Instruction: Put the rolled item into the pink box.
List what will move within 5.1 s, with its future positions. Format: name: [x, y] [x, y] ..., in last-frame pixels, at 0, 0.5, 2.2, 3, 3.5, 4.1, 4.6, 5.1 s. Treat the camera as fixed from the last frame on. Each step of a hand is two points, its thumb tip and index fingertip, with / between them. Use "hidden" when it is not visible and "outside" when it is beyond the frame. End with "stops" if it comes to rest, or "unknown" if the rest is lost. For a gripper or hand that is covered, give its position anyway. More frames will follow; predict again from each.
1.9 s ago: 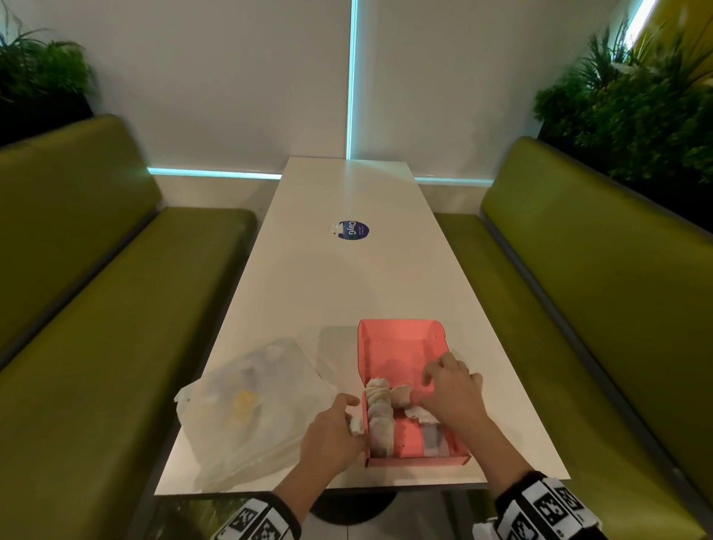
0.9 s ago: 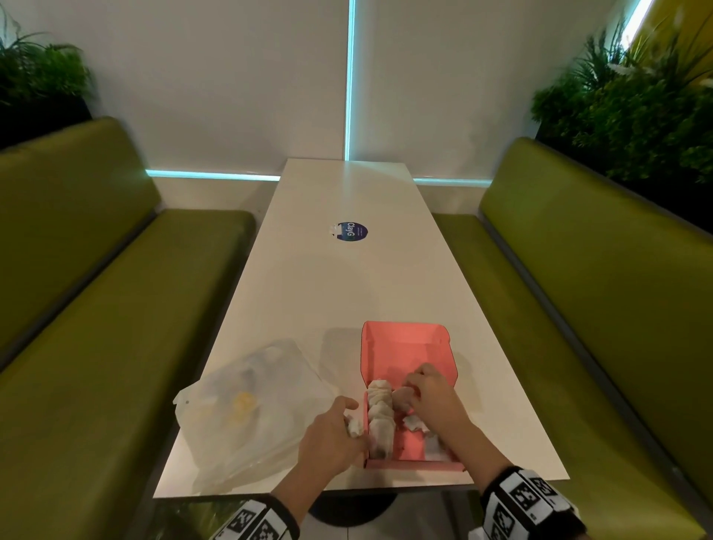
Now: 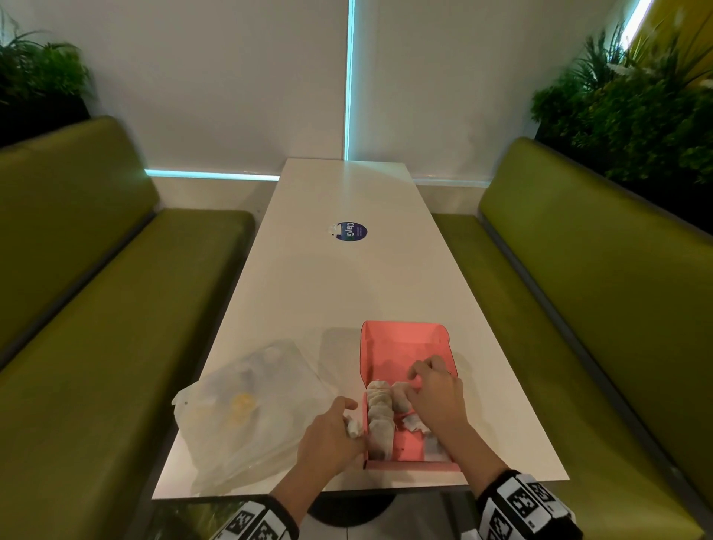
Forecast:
bunch of white tea bags: [353, 426] [353, 426] [354, 430] [353, 430] [373, 414] [354, 401] [369, 417] [379, 425]
rolled tea bag with yellow tag: [412, 423] hidden hidden [411, 420] [410, 412] [418, 410] [396, 405] [407, 437]
left hand: [373, 434]/[358, 400] [373, 431]/[362, 401] [372, 431]/[361, 406] [372, 432]/[360, 412] [400, 412]/[405, 405] [379, 395]/[377, 387] [399, 421]/[383, 430] [385, 448]/[384, 405]
right hand: [409, 380]/[408, 373] [405, 398]/[410, 386] [371, 443]/[385, 423] [412, 409]/[414, 407] [401, 393]/[398, 393] [424, 404]/[418, 404] [390, 419]/[393, 401] [395, 433]/[405, 442]

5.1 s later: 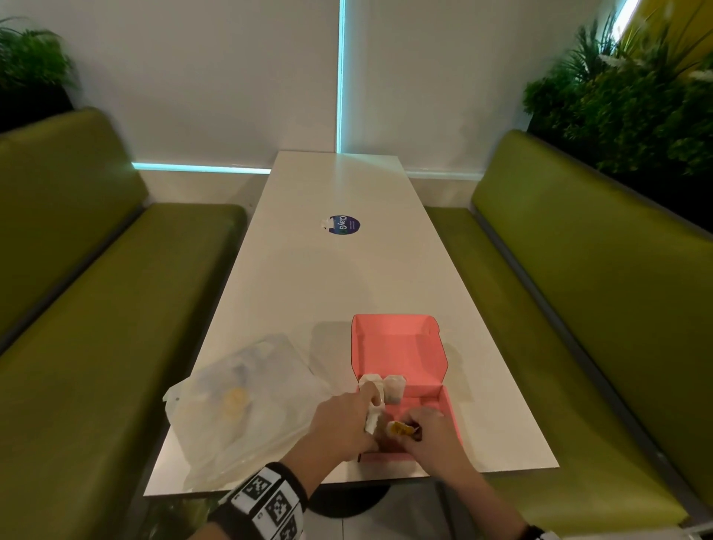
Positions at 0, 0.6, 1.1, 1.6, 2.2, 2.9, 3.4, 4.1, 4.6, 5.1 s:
bunch of white tea bags: [372, 418] [378, 421] [379, 419] [380, 419] [346, 408] [348, 425] [348, 421] [356, 391] [356, 402] [354, 399]
rolled tea bag with yellow tag: [400, 429] [402, 431] [392, 437] [389, 438] [377, 437] [371, 428] stops
rolled tea bag with yellow tag: [427, 413] [427, 413] [427, 413] [427, 413] [427, 413] [427, 413] [423, 411] [393, 387] [388, 401] [417, 391]
left hand: [379, 440]/[377, 397] [368, 426]/[375, 394] [380, 415]/[377, 390] [378, 413]/[374, 383] [367, 419]/[353, 393] [376, 447]/[357, 400] [378, 437]/[358, 399] [382, 387]/[379, 390] [388, 407]/[383, 404] [382, 401]/[377, 380]
right hand: [388, 425]/[398, 433] [392, 434]/[395, 435] [388, 441]/[391, 447] [383, 440]/[394, 447] [380, 435]/[381, 443] [371, 435]/[370, 444] [430, 401]/[432, 397] [396, 391]/[396, 387] [394, 406]/[396, 394] [420, 389]/[426, 397]

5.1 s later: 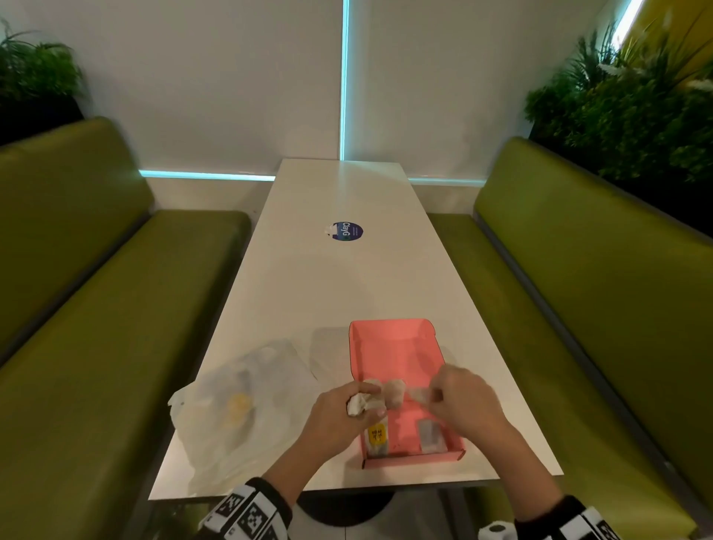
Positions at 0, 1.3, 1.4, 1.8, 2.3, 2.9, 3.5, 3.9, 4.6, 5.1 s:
bunch of white tea bags: [358, 404] [348, 422] [347, 422] [347, 423] [347, 424] [374, 415] [357, 406] [346, 412] [348, 428] [350, 428]
rolled tea bag with yellow tag: [420, 396] [396, 409] [395, 406] [394, 401] [393, 394] stops
rolled grey-white tea bag: [431, 436] [431, 436] [431, 436] [431, 436] [426, 439] [401, 421] [424, 356] [414, 405] [397, 413] [396, 408]
left hand: [385, 406]/[380, 386] [374, 429]/[357, 390] [374, 429]/[355, 390] [373, 431]/[355, 392] [372, 430]/[353, 397] [398, 417]/[398, 399] [381, 404]/[380, 390] [374, 410]/[359, 378] [374, 442]/[355, 390] [374, 442]/[355, 390]
right hand: [423, 394]/[429, 403] [398, 399]/[397, 400] [395, 394]/[393, 393] [402, 391]/[402, 384] [436, 434]/[432, 439] [407, 414]/[399, 411] [420, 370]/[423, 371] [417, 401]/[419, 405] [407, 404]/[405, 413] [402, 386]/[414, 382]

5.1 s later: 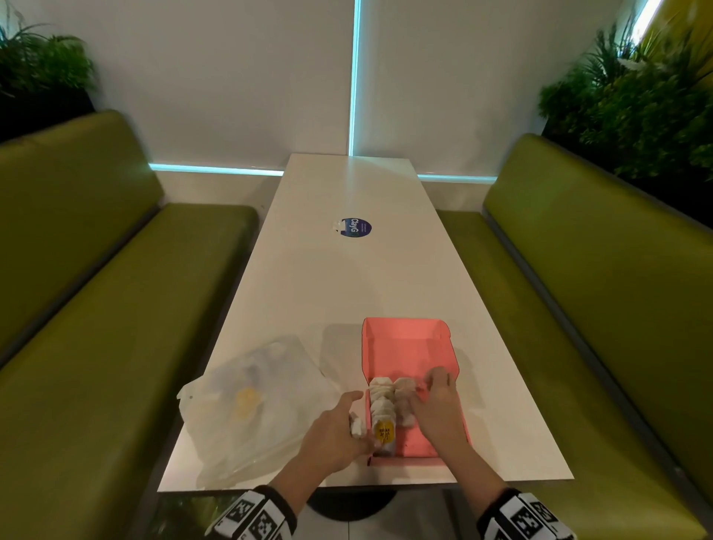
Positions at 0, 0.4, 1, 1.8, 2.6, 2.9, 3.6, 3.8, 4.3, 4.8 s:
bunch of white tea bags: [358, 426] [357, 425] [354, 422] [358, 400] [339, 391] [339, 392] [343, 392] [333, 393] [358, 396] [355, 385]
rolled tea bag with yellow tag: hidden hidden hidden [378, 393] [377, 388] [376, 389] [382, 391] [436, 347] [409, 428] [386, 392]
left hand: [382, 440]/[363, 388] [383, 437]/[367, 389] [379, 432]/[365, 387] [392, 430]/[378, 352] [371, 386]/[374, 386] [370, 383]/[375, 384] [375, 394]/[373, 388] [356, 380]/[356, 371] [388, 397]/[388, 369] [379, 380]/[385, 385]
right hand: [410, 386]/[423, 381] [404, 416]/[416, 407] [403, 406]/[409, 394] [374, 396]/[367, 381] [380, 400]/[382, 369] [382, 388]/[382, 371] [393, 385]/[394, 380] [446, 342]/[449, 344] [401, 401]/[400, 399] [386, 387]/[402, 364]

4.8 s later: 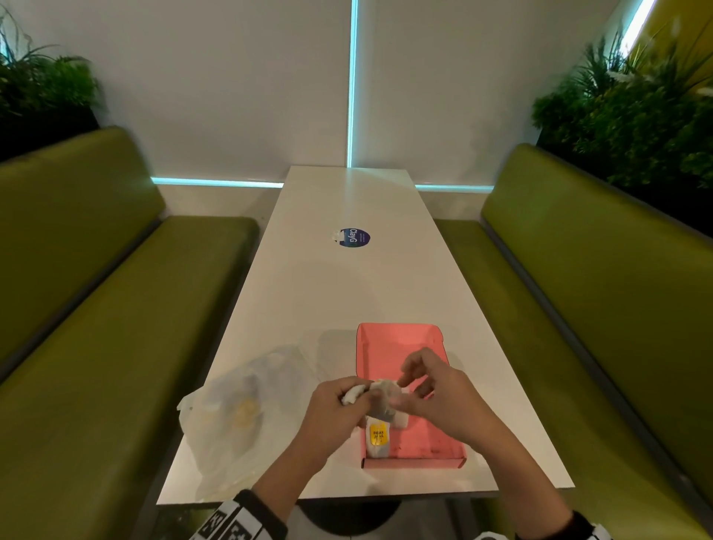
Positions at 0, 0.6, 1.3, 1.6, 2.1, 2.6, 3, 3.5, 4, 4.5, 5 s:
rolled tea bag with yellow tag: [383, 401] [377, 395] [378, 397] [379, 396] [378, 396] [373, 392] [379, 388] [382, 385] [378, 382] [375, 385] [390, 391]
left hand: [376, 389]/[382, 394] [369, 379]/[371, 389] [369, 385]/[370, 393] [370, 382]/[370, 391] [374, 382]/[374, 389] [365, 379]/[368, 384] [369, 381]/[376, 380] [374, 385]/[378, 378] [366, 376]/[371, 380] [362, 370]/[371, 379] [368, 381]/[370, 377]
right hand: [383, 396]/[399, 373] [409, 381]/[408, 375] [405, 376]/[402, 382] [402, 373]/[404, 368] [381, 397]/[384, 395] [391, 402]/[393, 411] [378, 396]/[380, 395] [390, 392]/[373, 381] [375, 398]/[378, 386] [370, 404]/[374, 388] [396, 368]/[396, 376]

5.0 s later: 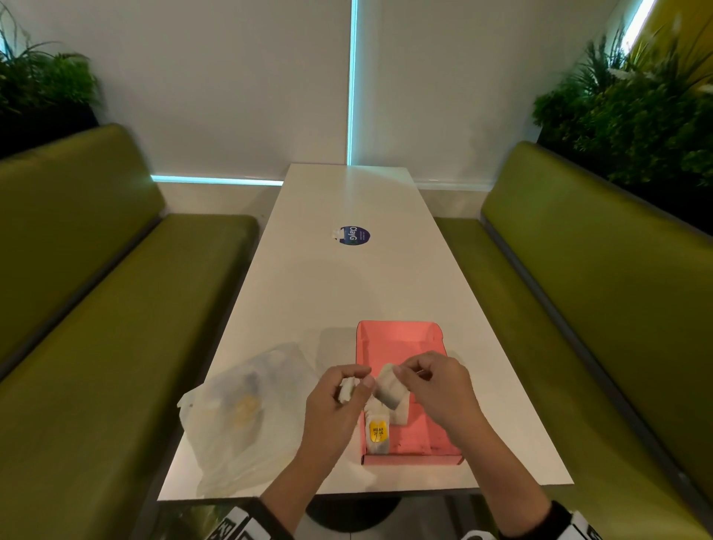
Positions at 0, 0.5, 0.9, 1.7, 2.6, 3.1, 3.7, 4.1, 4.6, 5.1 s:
bunch of white tea bags: [346, 390] [351, 390] [359, 396] [353, 389] [355, 426] [356, 430] [356, 432] [356, 423] [351, 415] [352, 409]
rolled tea bag with yellow tag: [390, 387] [379, 376] [383, 392] [386, 390] [408, 421] [399, 412] [397, 409] [398, 417] stops
left hand: [368, 378]/[370, 373] [376, 381]/[379, 377] [387, 393]/[389, 385] [377, 382]/[377, 379] [372, 429]/[364, 399] [376, 437]/[361, 400] [377, 437]/[362, 400] [389, 439]/[353, 383] [386, 415]/[377, 392] [384, 401]/[384, 405]
right hand: [396, 365]/[396, 373] [388, 378]/[383, 369] [387, 388]/[389, 385] [379, 419]/[378, 400] [406, 424]/[416, 430] [390, 407]/[409, 413] [395, 415]/[405, 416] [383, 409]/[382, 396] [390, 388]/[390, 388] [378, 404]/[375, 393]

